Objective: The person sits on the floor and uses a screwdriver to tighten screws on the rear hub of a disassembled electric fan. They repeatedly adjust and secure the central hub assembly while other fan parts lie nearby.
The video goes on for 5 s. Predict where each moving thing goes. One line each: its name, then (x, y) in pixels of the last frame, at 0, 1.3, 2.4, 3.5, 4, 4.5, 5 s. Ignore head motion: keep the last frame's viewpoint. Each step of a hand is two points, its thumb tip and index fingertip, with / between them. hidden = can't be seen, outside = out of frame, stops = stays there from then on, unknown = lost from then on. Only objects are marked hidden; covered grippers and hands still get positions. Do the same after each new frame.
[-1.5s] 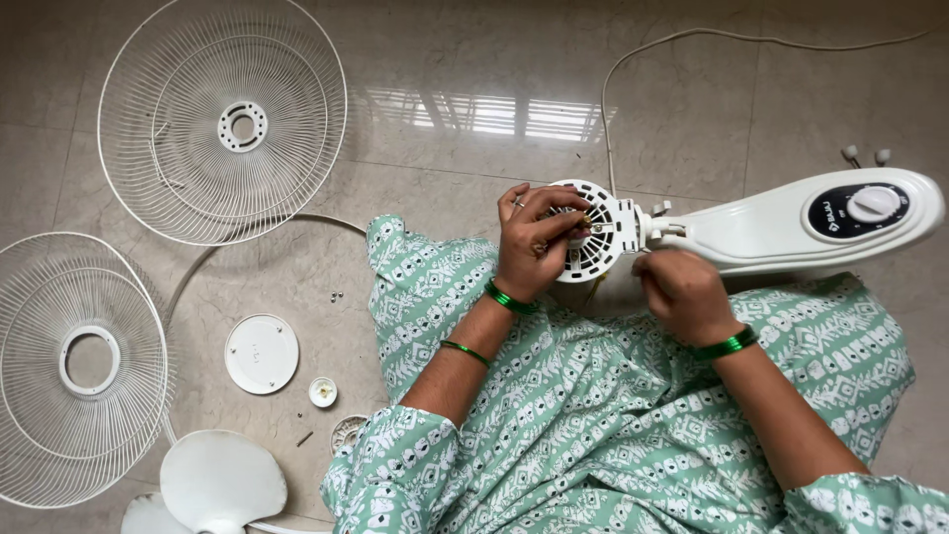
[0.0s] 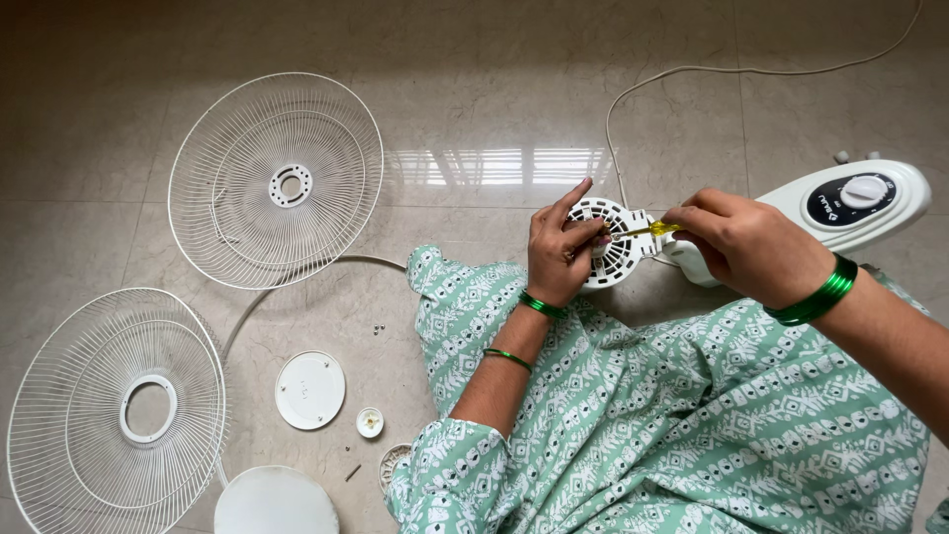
yellow-handled screwdriver: (657, 228) (644, 225) (627, 216) (627, 221) (637, 215) (650, 255) (638, 256)
right hand: (698, 240)/(667, 215) (681, 238)/(652, 212) (637, 219)/(631, 200) (625, 214)/(657, 197) (653, 216)/(658, 199) (673, 269)/(668, 245) (653, 270)/(651, 249)

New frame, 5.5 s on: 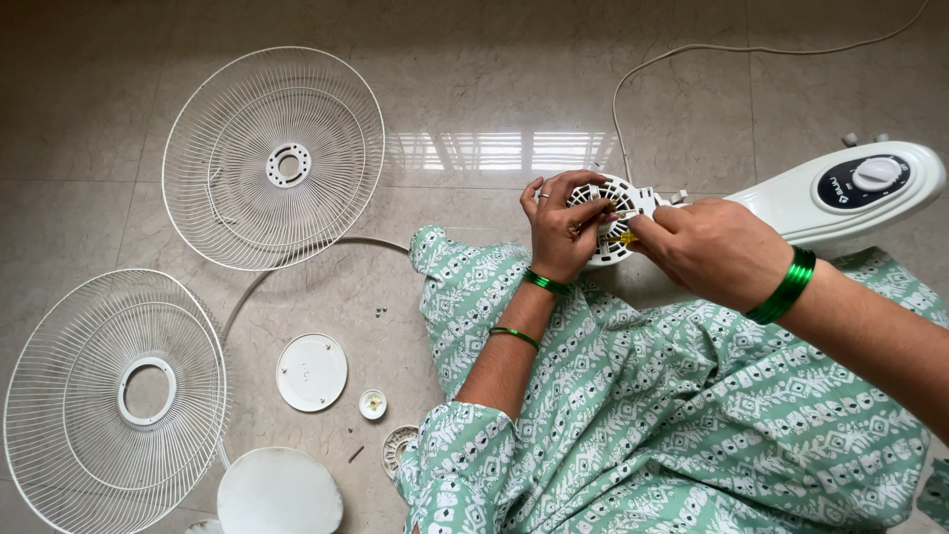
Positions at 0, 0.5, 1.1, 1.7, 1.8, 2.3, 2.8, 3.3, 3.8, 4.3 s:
yellow-handled screwdriver: (629, 236) (630, 235) (628, 232) (625, 226) (625, 226) (627, 229) (623, 231) (710, 172) (661, 166) (652, 179)
white fan body with motor hub: (652, 202) (632, 202) (616, 241) (619, 241) (622, 239) (621, 242) (619, 245) (695, 226) (683, 206) (673, 206)
left hand: (610, 213)/(613, 209) (609, 215)/(613, 208) (610, 216)/(613, 209) (606, 216)/(612, 210) (606, 216)/(612, 210) (611, 216)/(612, 210) (610, 215)/(611, 209) (613, 218)/(606, 210) (605, 219)/(608, 207) (599, 234)/(613, 208)
right hand: (640, 248)/(651, 234) (645, 243)/(638, 216) (643, 236)/(639, 206) (632, 226)/(646, 212) (634, 228)/(653, 211) (651, 231)/(654, 218) (645, 232)/(642, 214) (706, 188)/(720, 168) (684, 175)/(685, 152) (684, 191)/(674, 164)

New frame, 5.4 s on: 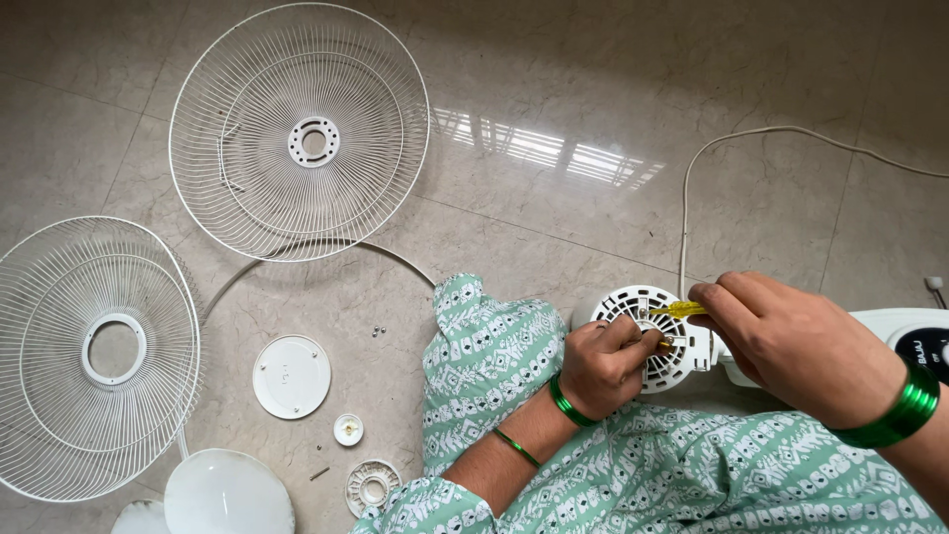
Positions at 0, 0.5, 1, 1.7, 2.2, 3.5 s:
yellow-handled screwdriver: (682, 309) (672, 309) (680, 300) (682, 313) (674, 316) (700, 317)
white fan body with motor hub: (703, 347) (673, 352) (686, 352) (698, 352) (693, 355) (704, 355)
right hand: (720, 337)/(697, 290) (680, 335)/(685, 297) (672, 313)/(676, 279) (689, 322)/(696, 293) (689, 327)/(680, 291) (698, 330)/(720, 308)

